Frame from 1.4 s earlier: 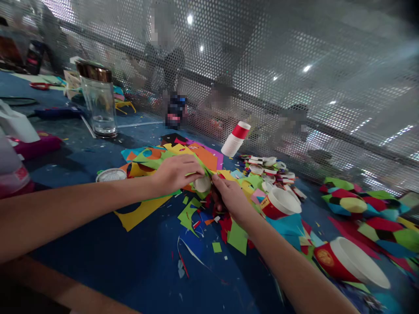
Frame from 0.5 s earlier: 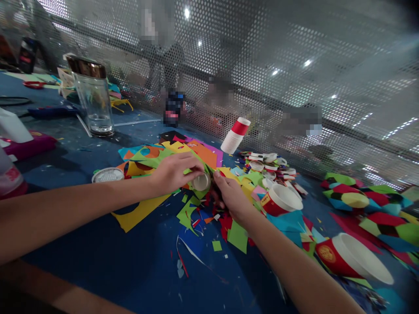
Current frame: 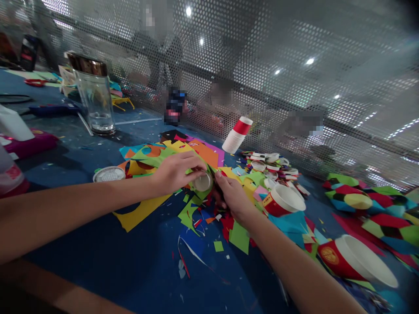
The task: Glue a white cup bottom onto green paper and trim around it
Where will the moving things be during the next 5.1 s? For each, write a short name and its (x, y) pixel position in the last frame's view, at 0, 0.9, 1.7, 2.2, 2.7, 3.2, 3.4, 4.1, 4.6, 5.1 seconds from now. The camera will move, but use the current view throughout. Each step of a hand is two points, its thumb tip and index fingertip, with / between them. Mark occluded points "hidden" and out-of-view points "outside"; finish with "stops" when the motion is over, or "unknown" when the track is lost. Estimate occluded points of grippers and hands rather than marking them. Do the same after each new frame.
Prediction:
green paper with white cup bottom: (203, 177) (203, 169) (198, 170) (198, 169) (198, 172) (199, 170) (199, 170) (197, 170) (197, 168) (200, 164)
left hand: (204, 172)/(204, 172) (199, 173)/(201, 156) (194, 176)/(196, 150) (197, 176)/(197, 148) (197, 178)/(196, 149) (198, 176)/(196, 151) (198, 177)/(197, 152) (197, 174)/(198, 150) (195, 172)/(200, 148) (199, 175)/(204, 155)
right hand: (214, 169)/(217, 191) (222, 166)/(219, 191) (217, 169)/(218, 192) (218, 169)/(217, 192) (220, 169)/(220, 194) (219, 170)/(218, 194) stops

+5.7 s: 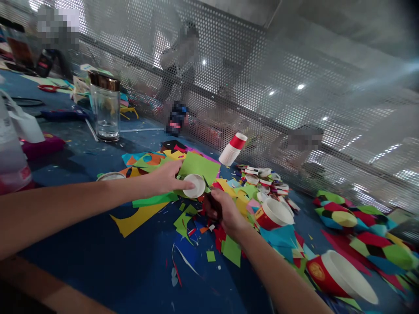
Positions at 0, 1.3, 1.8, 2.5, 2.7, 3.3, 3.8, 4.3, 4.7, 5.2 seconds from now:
green paper with white cup bottom: (197, 176) (198, 178) (197, 177) (195, 178) (195, 177) (198, 163) (202, 171) (201, 176) stops
red-handled scissors: (211, 201) (211, 192) (209, 193) (207, 194) (207, 193) (212, 190) stops
left hand: (196, 187)/(198, 174) (200, 189)/(197, 179) (196, 189)/(200, 177) (194, 189)/(197, 179) (192, 187)/(194, 175) (194, 179)/(194, 172) (197, 184)/(194, 180) (201, 192)/(201, 182) stops
right hand: (209, 188)/(211, 205) (213, 183)/(212, 206) (209, 185)/(212, 201) (207, 185)/(211, 201) (207, 185)/(212, 201) (215, 180)/(208, 197) (216, 180)/(209, 200) (218, 179)/(214, 206) (216, 179)/(212, 201) (215, 181)/(214, 201)

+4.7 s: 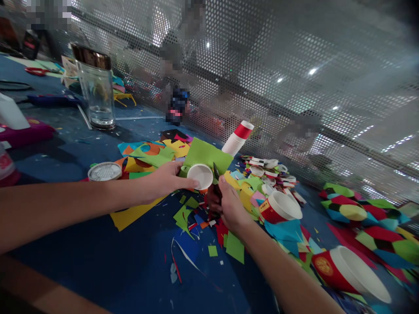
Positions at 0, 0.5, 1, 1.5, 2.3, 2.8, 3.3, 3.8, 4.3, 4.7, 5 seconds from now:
green paper with white cup bottom: (203, 167) (203, 166) (203, 165) (201, 176) stops
left hand: (203, 186)/(202, 174) (201, 185)/(202, 172) (198, 183)/(198, 171) (194, 192)/(196, 181) (195, 190)/(201, 177) (195, 188)/(195, 170) (198, 194)/(201, 180) (198, 190)/(200, 177) (198, 193)/(199, 180) (198, 192)/(200, 179) (195, 189)/(196, 169)
right hand: (220, 171)/(215, 194) (218, 172)/(217, 194) (217, 175)/(217, 193) (212, 176)/(216, 196) stops

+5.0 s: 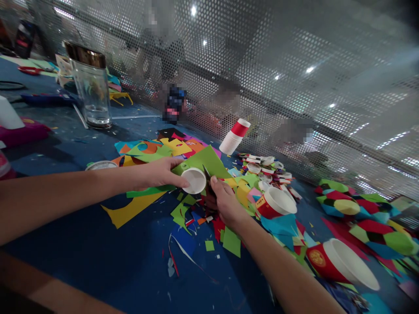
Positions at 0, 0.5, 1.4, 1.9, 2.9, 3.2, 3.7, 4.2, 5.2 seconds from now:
left hand: (192, 185)/(193, 167) (191, 184)/(191, 169) (192, 185)/(194, 177) (192, 186)/(194, 179) (193, 188)/(192, 181) (191, 191)/(191, 183) (193, 188)/(189, 183) (195, 183)/(196, 172) (197, 182)/(196, 175)
right hand: (210, 174)/(213, 191) (209, 175)/(212, 193) (214, 176)/(209, 196) (208, 180)/(211, 195) (204, 178)/(203, 197) (203, 179)/(202, 194) (202, 179)/(203, 194) (209, 175)/(208, 196) (212, 176)/(211, 197)

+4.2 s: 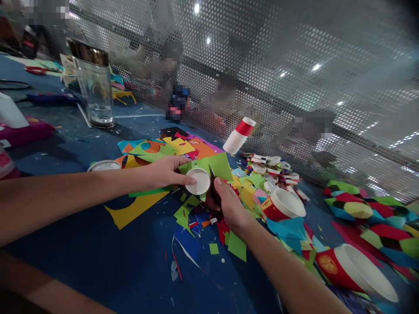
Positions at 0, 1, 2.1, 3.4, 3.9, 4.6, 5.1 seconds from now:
green paper with white cup bottom: (202, 174) (203, 175) (202, 177) (197, 184) (198, 184) stops
left hand: (198, 183)/(200, 173) (201, 183)/(199, 175) (198, 185)/(199, 176) (194, 194)/(200, 184) (194, 189)/(199, 183) (197, 190)/(200, 183) (197, 186)/(200, 159)
right hand: (214, 176)/(212, 197) (216, 177)/(215, 198) (213, 177)/(215, 202) (207, 183)/(216, 203) (209, 182)/(216, 202) stops

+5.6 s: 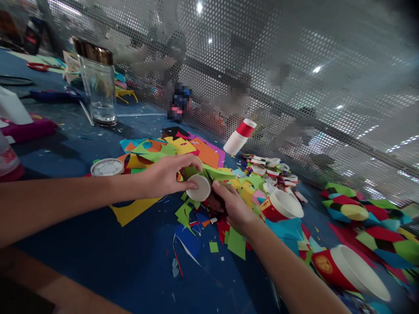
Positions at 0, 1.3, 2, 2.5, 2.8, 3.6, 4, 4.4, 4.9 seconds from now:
left hand: (198, 184)/(198, 172) (193, 190)/(204, 151) unknown

